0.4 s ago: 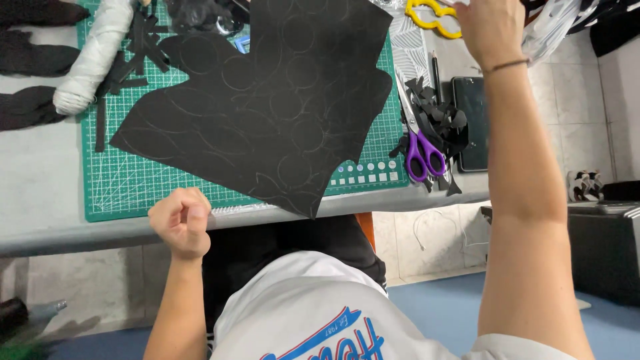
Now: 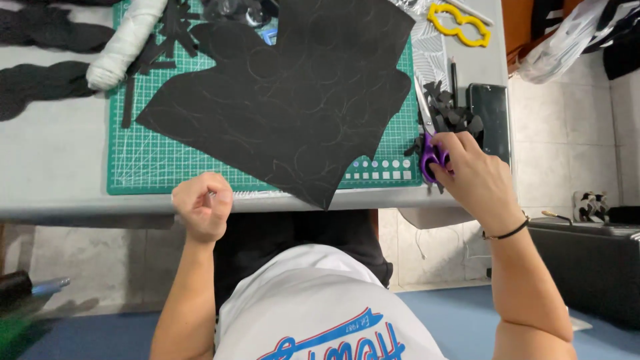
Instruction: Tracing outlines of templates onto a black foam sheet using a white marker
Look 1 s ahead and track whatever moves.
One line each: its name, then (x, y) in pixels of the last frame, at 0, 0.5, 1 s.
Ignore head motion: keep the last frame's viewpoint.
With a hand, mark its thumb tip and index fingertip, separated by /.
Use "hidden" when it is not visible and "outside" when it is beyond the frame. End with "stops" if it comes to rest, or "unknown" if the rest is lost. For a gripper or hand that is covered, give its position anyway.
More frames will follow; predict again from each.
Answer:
purple-handled scissors: (429, 135) (468, 124) (365, 192)
left hand: (227, 189)/(225, 205) (290, 248)/(280, 251) (315, 248)/(318, 246)
right hand: (434, 167)/(437, 146) (462, 157)/(482, 123) (342, 207)/(359, 192)

